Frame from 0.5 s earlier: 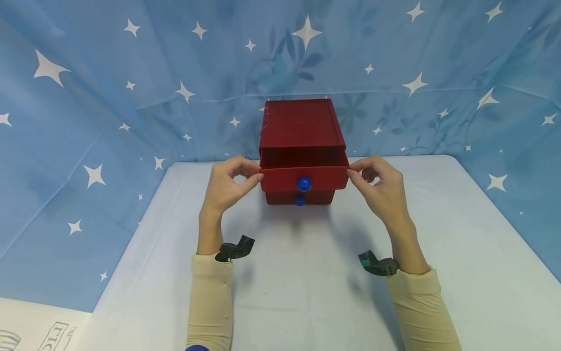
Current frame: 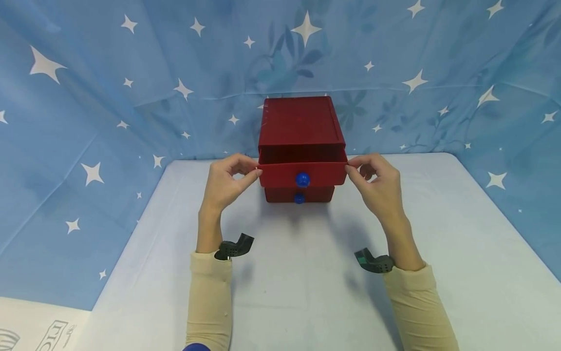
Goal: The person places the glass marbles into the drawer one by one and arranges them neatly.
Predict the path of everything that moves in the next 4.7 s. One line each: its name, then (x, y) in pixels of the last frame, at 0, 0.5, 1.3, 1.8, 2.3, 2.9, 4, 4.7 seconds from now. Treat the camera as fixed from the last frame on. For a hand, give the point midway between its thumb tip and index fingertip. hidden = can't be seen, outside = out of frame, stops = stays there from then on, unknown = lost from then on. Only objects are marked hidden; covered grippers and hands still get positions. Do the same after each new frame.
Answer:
red drawer with blue knob: (302, 173) (302, 170) (302, 166) (302, 163) (302, 161) stops
left hand: (263, 170) (262, 165) (263, 162) stops
right hand: (354, 165) (352, 163) (350, 162) (347, 163) (345, 164) (344, 165) (341, 167) (340, 169)

